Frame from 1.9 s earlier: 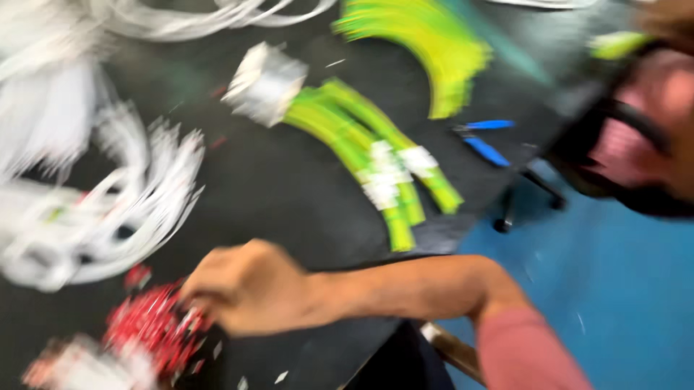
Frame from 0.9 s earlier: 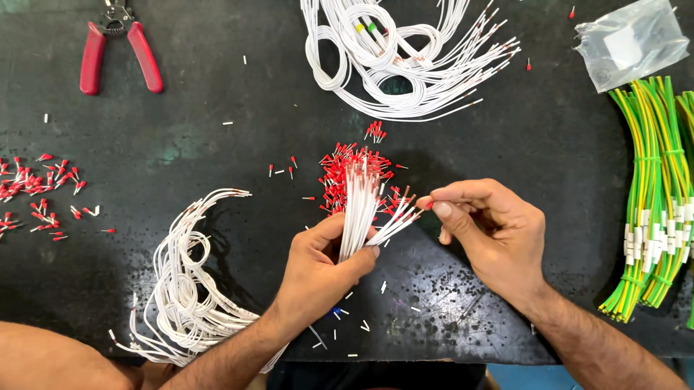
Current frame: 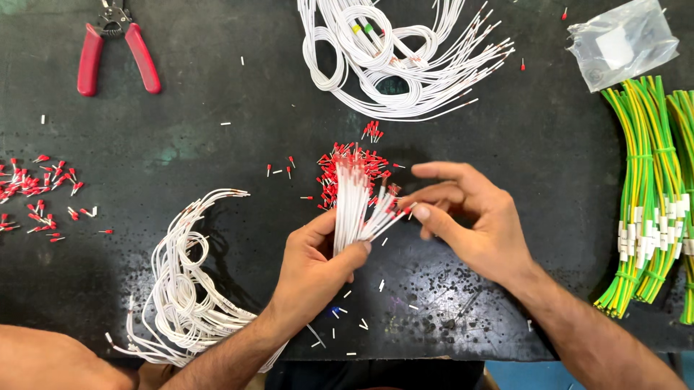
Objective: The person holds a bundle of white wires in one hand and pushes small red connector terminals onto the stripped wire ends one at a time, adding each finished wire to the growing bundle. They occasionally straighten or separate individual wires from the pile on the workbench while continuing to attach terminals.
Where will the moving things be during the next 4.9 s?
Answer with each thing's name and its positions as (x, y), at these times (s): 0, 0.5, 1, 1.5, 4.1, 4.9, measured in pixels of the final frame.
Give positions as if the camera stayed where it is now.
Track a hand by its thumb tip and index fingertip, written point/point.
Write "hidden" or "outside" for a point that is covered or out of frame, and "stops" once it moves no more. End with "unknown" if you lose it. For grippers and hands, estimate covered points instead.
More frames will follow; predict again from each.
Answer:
bundle of white wires: (351, 212) (354, 209) (354, 206) (355, 206) (364, 180) (347, 210)
left hand: (365, 247)/(371, 227) (362, 242)/(368, 244) (364, 244)/(371, 230) (369, 242)/(369, 239) (370, 219)/(373, 203) (361, 237)/(362, 236)
right hand: (419, 210)/(416, 180) (409, 209)/(412, 199) (430, 199)/(431, 178) (437, 201)/(428, 187) (403, 160)/(406, 151) (419, 209)/(413, 197)

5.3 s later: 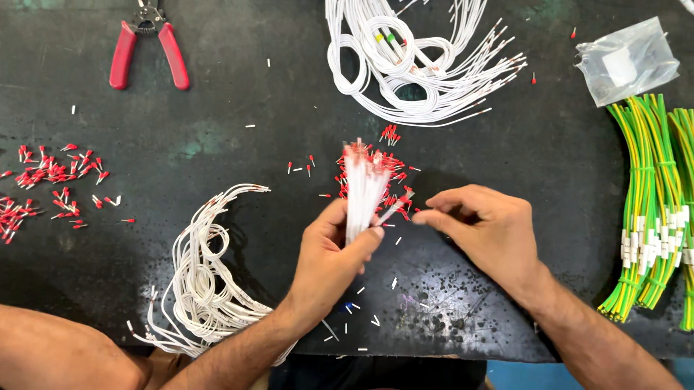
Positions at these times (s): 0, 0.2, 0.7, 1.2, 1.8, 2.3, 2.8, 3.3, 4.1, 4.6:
bundle of white wires: (362, 200) (362, 198) (371, 202) (369, 205) (375, 208) (362, 203) (372, 205) (369, 204) (374, 205) (377, 205)
left hand: (379, 231)/(378, 222) (374, 232)/(373, 221) (378, 232)/(388, 228) (385, 240)/(385, 228) (389, 243)/(391, 234) (382, 235)/(378, 224) (389, 235)/(388, 236) (383, 238)/(386, 225) (388, 242)/(390, 231) (390, 243)/(390, 232)
right hand: (425, 220)/(431, 203) (417, 217)/(419, 206) (439, 204)/(440, 192) (461, 193)/(452, 182) (465, 196)/(456, 185) (422, 214)/(417, 185) (441, 212)/(430, 185) (438, 201)/(439, 188) (461, 197)/(454, 187) (465, 197)/(455, 187)

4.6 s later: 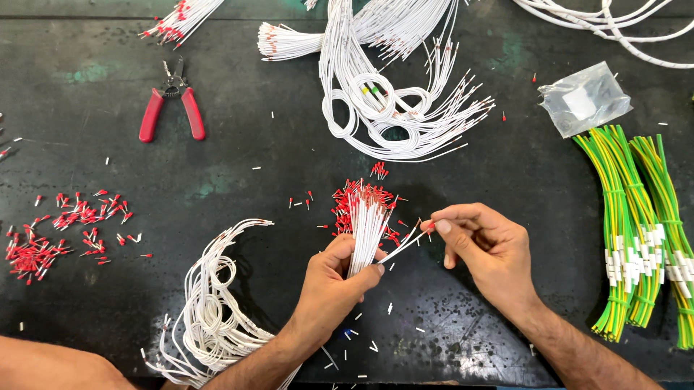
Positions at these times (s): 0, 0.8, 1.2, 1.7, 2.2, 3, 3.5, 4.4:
bundle of white wires: (368, 236) (358, 231) (360, 233) (372, 238) (374, 239) (363, 232) (347, 231) (368, 240)
small red connector terminal: hidden hidden hidden (433, 216) (432, 227) (418, 249) hidden hidden
left hand: (380, 271)/(381, 260) (370, 263)/(374, 256) (375, 257)/(378, 256) (385, 262)/(386, 267) (388, 263)/(387, 270) (378, 256)/(383, 255) (363, 264)/(362, 243) (372, 276)/(379, 257)
right hand: (446, 226)/(437, 217) (421, 231)/(425, 222) (433, 233)/(436, 225) (449, 221)/(440, 209) (447, 227)/(434, 213) (430, 245)/(424, 242) (446, 246)/(430, 234) (464, 257)/(452, 242)

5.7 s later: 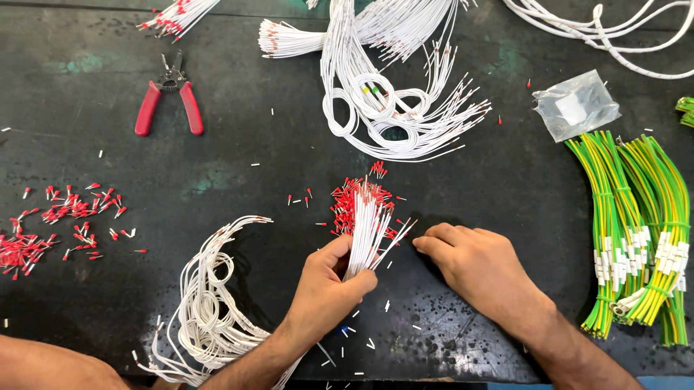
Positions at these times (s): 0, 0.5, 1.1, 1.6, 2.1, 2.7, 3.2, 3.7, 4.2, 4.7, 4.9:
small red connector terminal: hidden hidden hidden hidden hidden (423, 222) (420, 228) (419, 231) (401, 227) hidden hidden
right hand: (435, 257)/(419, 244) (425, 235)/(429, 217) (431, 223)/(426, 213) (416, 238)/(406, 215) (415, 242)/(422, 235) (438, 223)/(429, 215) (436, 228)/(427, 219) (432, 233)/(425, 223) (404, 251)/(404, 229) (409, 247)/(415, 236) (415, 240)/(419, 229)

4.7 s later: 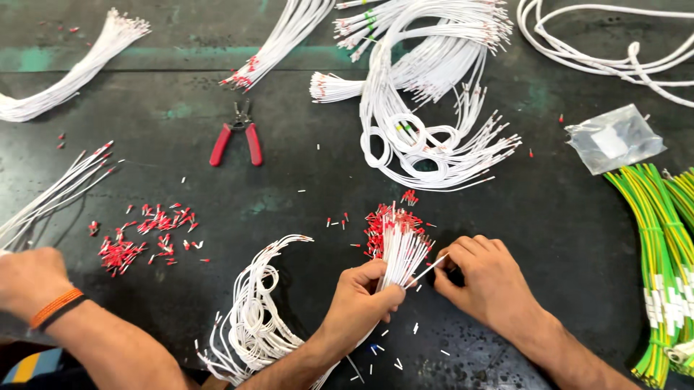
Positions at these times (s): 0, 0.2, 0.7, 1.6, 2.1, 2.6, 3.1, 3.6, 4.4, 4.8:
bundle of white wires: (399, 257) (398, 257) (399, 255) (400, 262) (400, 261) (384, 253) (393, 254) (394, 262) (396, 261) (388, 256)
small red connector terminal: hidden hidden (458, 240) (458, 254) (445, 269) hidden hidden hidden hidden hidden
small red connector terminal: hidden hidden hidden hidden hidden hidden hidden (468, 250) (456, 259) (441, 257)
left hand: (400, 291)/(410, 285) (401, 291)/(411, 280) (406, 287)/(409, 281) (407, 291)/(412, 287) (407, 292)/(412, 285) (399, 280)/(399, 273) (400, 284)/(407, 281) (404, 295)/(410, 285) (406, 295)/(412, 285) (401, 288)/(403, 277)
right hand: (438, 273)/(444, 263) (444, 266)/(447, 256) (471, 245)/(464, 234) (472, 255)/(466, 245) (459, 267)/(453, 258) (446, 280)/(449, 272) (473, 256)/(476, 244) (483, 255)/(477, 244) (473, 263)/(466, 250) (448, 275)/(453, 264)

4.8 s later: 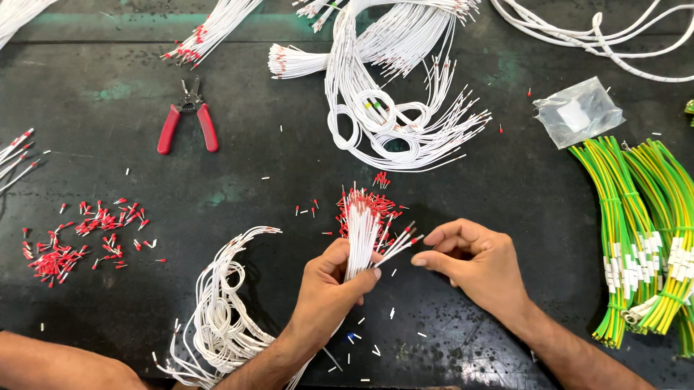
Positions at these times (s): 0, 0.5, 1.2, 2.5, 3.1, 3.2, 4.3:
bundle of white wires: (361, 242) (352, 237) (368, 241) (359, 237) (366, 241) (369, 237) (365, 217)
small red connector terminal: hidden hidden (429, 230) (407, 226) hidden hidden hidden
left hand: (376, 274)/(378, 262) (365, 272)/(366, 259) (379, 269)/(386, 262) (375, 265)/(378, 252) (371, 269)/(377, 261) (374, 267)/(380, 263) (382, 253)/(381, 249)
right hand: (422, 256)/(427, 245) (409, 258)/(410, 250) (444, 236)/(436, 222) (427, 239)/(421, 211) (417, 256)/(405, 240) (418, 251)/(410, 236) (410, 201)/(410, 193)

